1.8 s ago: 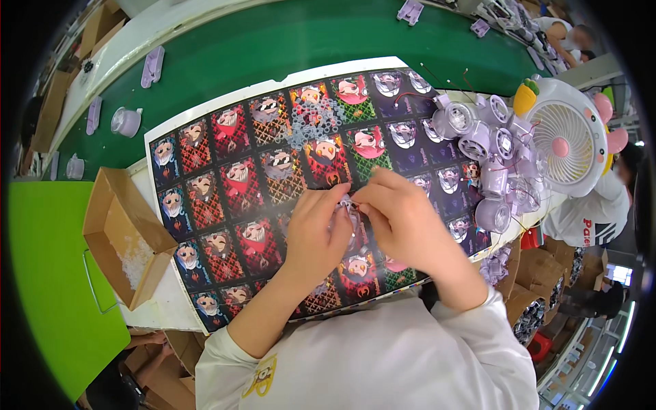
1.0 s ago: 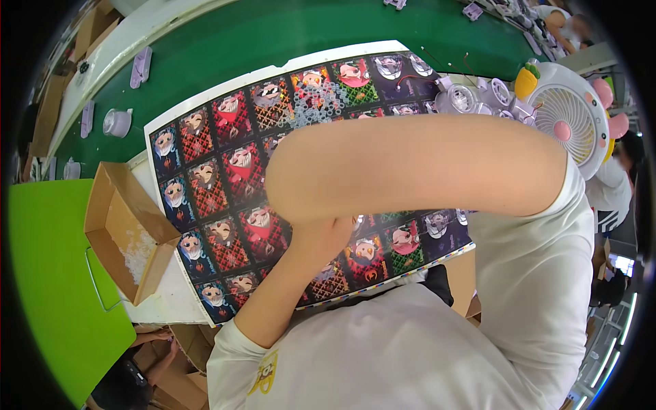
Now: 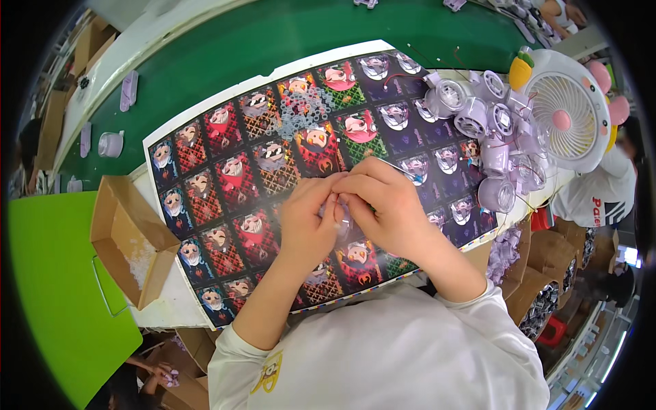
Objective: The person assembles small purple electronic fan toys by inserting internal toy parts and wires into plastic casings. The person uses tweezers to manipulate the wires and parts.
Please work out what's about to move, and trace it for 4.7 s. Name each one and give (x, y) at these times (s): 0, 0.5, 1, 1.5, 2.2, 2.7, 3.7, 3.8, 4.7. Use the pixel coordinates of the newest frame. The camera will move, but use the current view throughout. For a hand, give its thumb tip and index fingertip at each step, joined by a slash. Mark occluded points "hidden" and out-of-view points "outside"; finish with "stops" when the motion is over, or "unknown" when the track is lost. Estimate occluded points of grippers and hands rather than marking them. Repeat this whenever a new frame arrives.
purple fan housing with wires: (343, 220) (343, 220) (343, 227) (347, 228) (344, 219) (347, 246) (356, 244) (357, 244) (353, 253)
left hand: (334, 197)/(343, 176) (336, 201)/(345, 177) (335, 205)/(346, 181) (339, 205)/(348, 181) (337, 196)/(345, 175) (333, 213)/(354, 200) (330, 222)/(347, 205) (331, 223)/(348, 206) (328, 235)/(345, 215)
right hand: (349, 198)/(335, 187) (351, 195)/(341, 188) (350, 202)/(341, 194) (353, 203)/(341, 191) (352, 194)/(339, 182) (354, 200)/(345, 199) (367, 252)/(353, 189) (367, 251)/(354, 188) (372, 269)/(352, 197)

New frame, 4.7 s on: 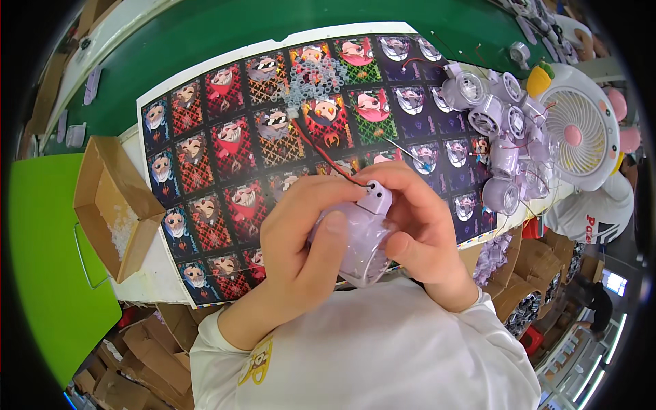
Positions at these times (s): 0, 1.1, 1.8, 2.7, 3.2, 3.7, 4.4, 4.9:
purple fan housing with wires: (361, 238) (355, 218) (354, 222) (371, 243) (370, 246) (308, 6) (232, 7) (232, 7)
purple fan housing with wires: (520, 52) (520, 52) (520, 52) (520, 52) (520, 52) (520, 52) outside (310, 222)
left hand: (334, 215)/(355, 195) (348, 205)/(346, 191) (339, 213)/(339, 206) (343, 218)/(363, 202) (337, 220)/(357, 204) (278, 200)/(285, 175) (272, 198)/(295, 176) (304, 204)/(305, 198)
right hand: (381, 258)/(365, 176) (348, 247)/(356, 180) (340, 244)/(348, 183) (398, 237)/(365, 186) (385, 240)/(365, 182) (290, 6)/outside (409, 2)/outside (348, 105)/(345, 94)

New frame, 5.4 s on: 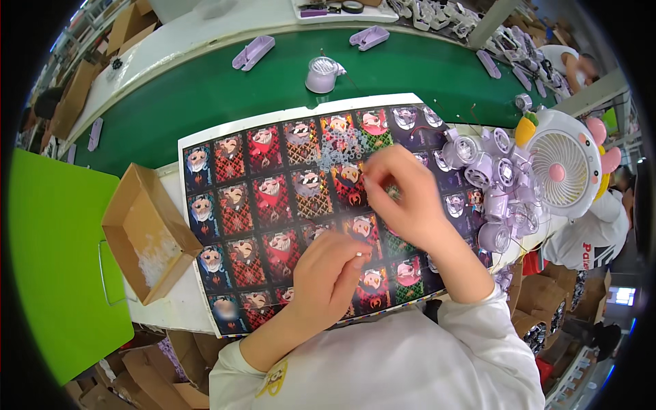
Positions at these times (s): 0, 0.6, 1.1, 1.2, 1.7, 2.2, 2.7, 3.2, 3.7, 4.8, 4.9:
purple fan housing with wires: (335, 253) (327, 239) (361, 251) (363, 251) (365, 253) (366, 253) (366, 249) (355, 260) (305, 250) hidden hidden
metal tweezers with blue grip: (415, 209) (415, 209) (415, 209) (415, 209) (415, 209) (412, 204) (410, 200) (408, 196) hidden (422, 167) (422, 167)
left hand: (359, 257)/(364, 251) (374, 268)/(383, 252) (352, 243)/(356, 219) (352, 242)/(358, 217) (355, 242)/(360, 217) (356, 242)/(360, 217) (356, 238)/(359, 216) (339, 243)/(346, 226) (328, 276)/(335, 267) (390, 270)/(397, 254) (384, 254)/(387, 245)
right hand: (371, 193)/(377, 186) (396, 262)/(396, 254) (404, 221)/(394, 214) (381, 233)/(375, 225) (377, 238)/(370, 228) (379, 250)/(379, 241) (380, 242)/(374, 231) (419, 194)/(414, 189) (367, 158)/(367, 152) (413, 258)/(413, 250) (415, 243)/(416, 238)

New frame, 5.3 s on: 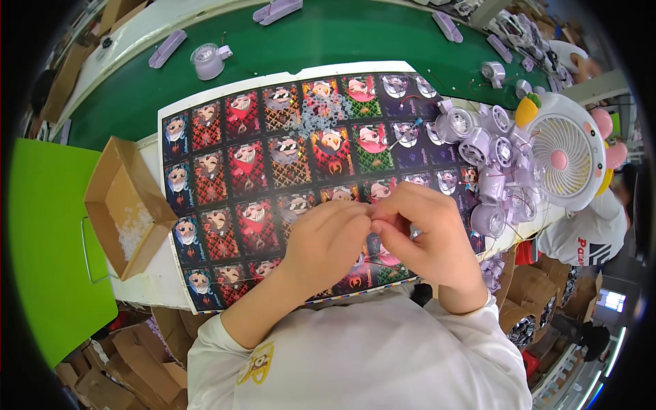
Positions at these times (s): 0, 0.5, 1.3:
purple fan housing with wires: (372, 242) (363, 216) (363, 219)
left hand: (366, 231)/(365, 219) (349, 221)/(352, 206) (356, 210)/(368, 185)
right hand: (378, 227)/(382, 220) (413, 190)/(414, 186) (399, 159)/(390, 147)

